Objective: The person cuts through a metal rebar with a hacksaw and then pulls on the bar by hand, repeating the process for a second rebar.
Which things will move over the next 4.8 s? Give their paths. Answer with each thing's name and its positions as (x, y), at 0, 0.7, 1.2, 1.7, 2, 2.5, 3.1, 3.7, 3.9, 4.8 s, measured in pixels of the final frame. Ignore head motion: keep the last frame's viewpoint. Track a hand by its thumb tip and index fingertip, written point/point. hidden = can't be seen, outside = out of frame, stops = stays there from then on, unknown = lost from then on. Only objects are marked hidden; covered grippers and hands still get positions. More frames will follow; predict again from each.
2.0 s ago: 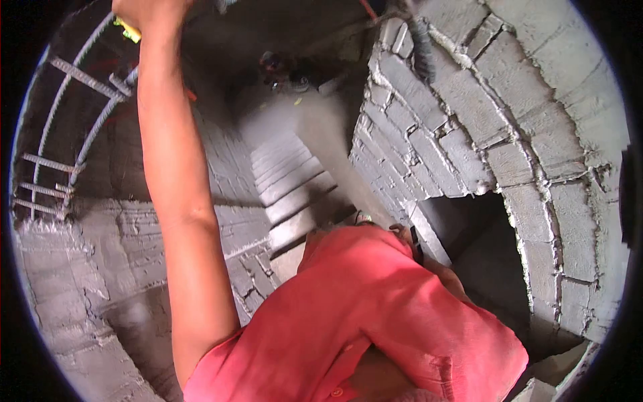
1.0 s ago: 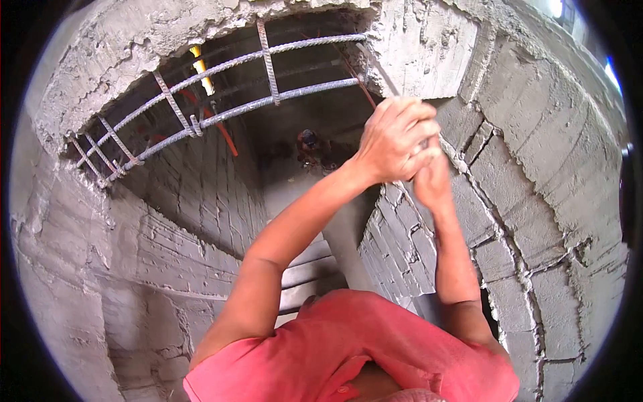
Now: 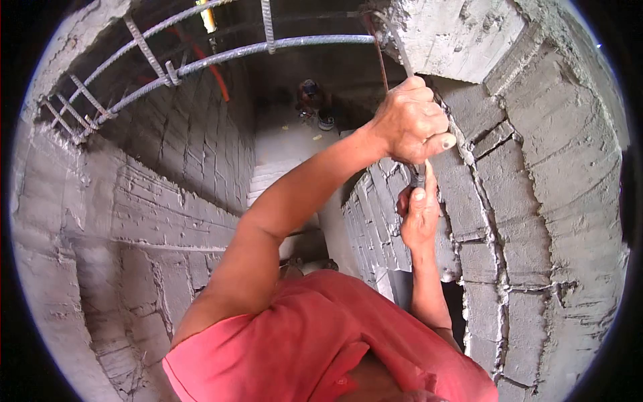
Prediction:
hacksaw with black handle: (407, 100) (409, 74) (410, 82) (410, 102) (405, 82) (410, 89) (406, 69) (407, 72) (408, 84) (411, 79)
left hand: (451, 141)/(425, 130) (441, 90)/(422, 85) (439, 92)/(420, 84) (445, 129)/(425, 124) (440, 114)/(426, 105) (442, 121)/(427, 112) (437, 96)/(420, 87) (439, 93)/(421, 85) (442, 111)/(422, 103) (437, 107)/(424, 99)
right hand: (423, 184)/(425, 156) (420, 146)/(414, 133) (415, 146)/(417, 131) (419, 187)/(422, 165) (417, 168)/(421, 149) (419, 171)/(422, 153) (415, 149)/(421, 132) (415, 153)/(419, 136) (415, 167)/(419, 151) (415, 162)/(425, 146)

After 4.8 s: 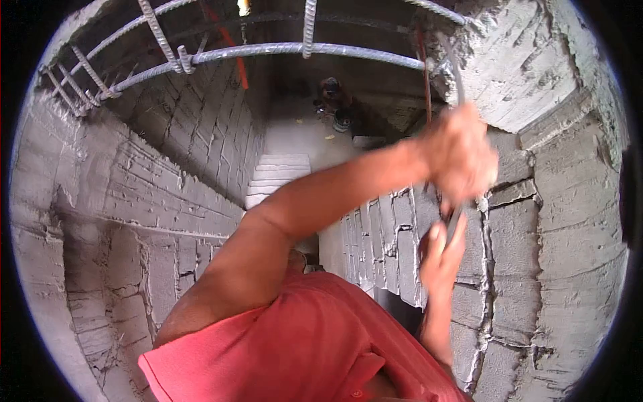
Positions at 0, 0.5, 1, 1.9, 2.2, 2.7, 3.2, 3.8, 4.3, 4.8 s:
hacksaw with black handle: (455, 123) (459, 102) (454, 122) (455, 130) (454, 140) (448, 117) (462, 107) (456, 134) (447, 97) (456, 104)
left hand: (477, 166)/(466, 154) (480, 137)/(466, 122) (482, 175)/(466, 161) (479, 170)/(465, 159) (478, 189)/(463, 178) (481, 155)/(466, 143) (490, 129)/(472, 118) (477, 180)/(464, 169) (480, 148)/(461, 134) (488, 138)/(469, 121)
right hand: (436, 212)/(449, 195) (444, 185)/(450, 166) (436, 219)/(444, 200) (435, 216)/(444, 196) (433, 231)/(447, 209) (435, 207)/(445, 189) (442, 184)/(450, 166) (435, 229)/(448, 205) (439, 196)/(451, 174) (443, 187)/(453, 169)

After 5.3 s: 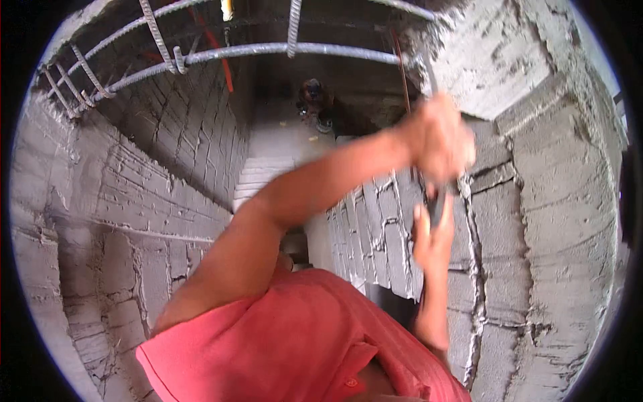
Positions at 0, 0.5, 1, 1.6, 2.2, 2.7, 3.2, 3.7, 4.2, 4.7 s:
hacksaw with black handle: (434, 121) (433, 125) (424, 89) (435, 118) (430, 89) (433, 91) (431, 98) (429, 112) stops
left hand: (460, 160)/(443, 147) (462, 166)/(442, 157) (457, 111)/(440, 101) (459, 162)/(444, 151) (464, 114)/(444, 106) (461, 122)/(446, 111) (463, 114)/(444, 106) (456, 120)/(438, 111) (457, 124)/(438, 113) (374, 62)/(356, 61)
right hand: (421, 204)/(430, 182) (418, 213)/(425, 194) (417, 168)/(422, 149) (421, 209)/(427, 192) (424, 170)/(430, 150) (426, 176)/(431, 153) (416, 168)/(427, 143) (418, 177)/(416, 155) (424, 172)/(410, 162) (420, 180)/(436, 154)

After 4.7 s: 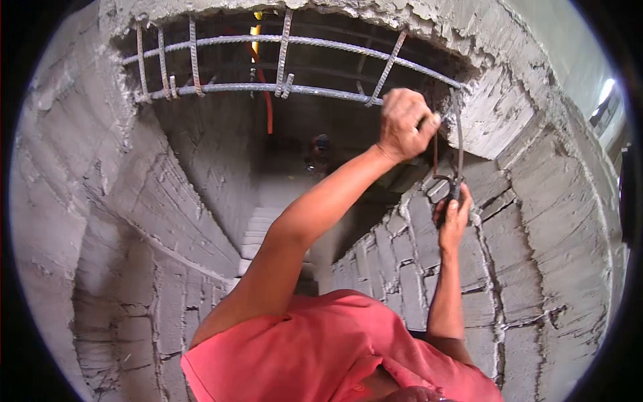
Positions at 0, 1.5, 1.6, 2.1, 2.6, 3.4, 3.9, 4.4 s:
left hand: (437, 116)/(426, 114) (387, 25)/(389, 33) (388, 26)/(391, 35) (391, 25)/(393, 34) (389, 30)/(390, 33) (393, 32)/(398, 43) (410, 35)/(395, 44) (407, 48)/(391, 41)

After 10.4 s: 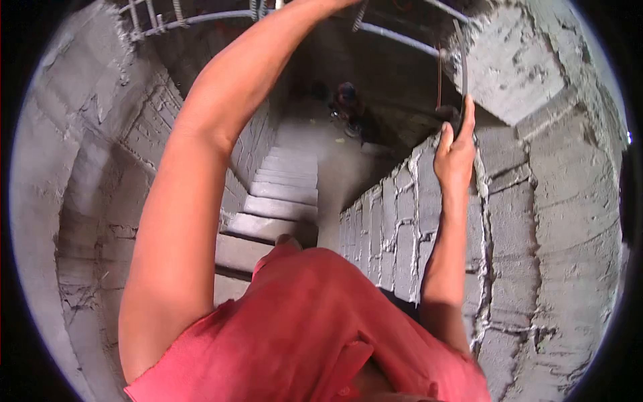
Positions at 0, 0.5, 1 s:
hacksaw with black handle: (462, 75) (467, 105) (470, 116)
right hand: (452, 127)/(474, 100) (455, 164)/(478, 135) (459, 175)/(481, 146)

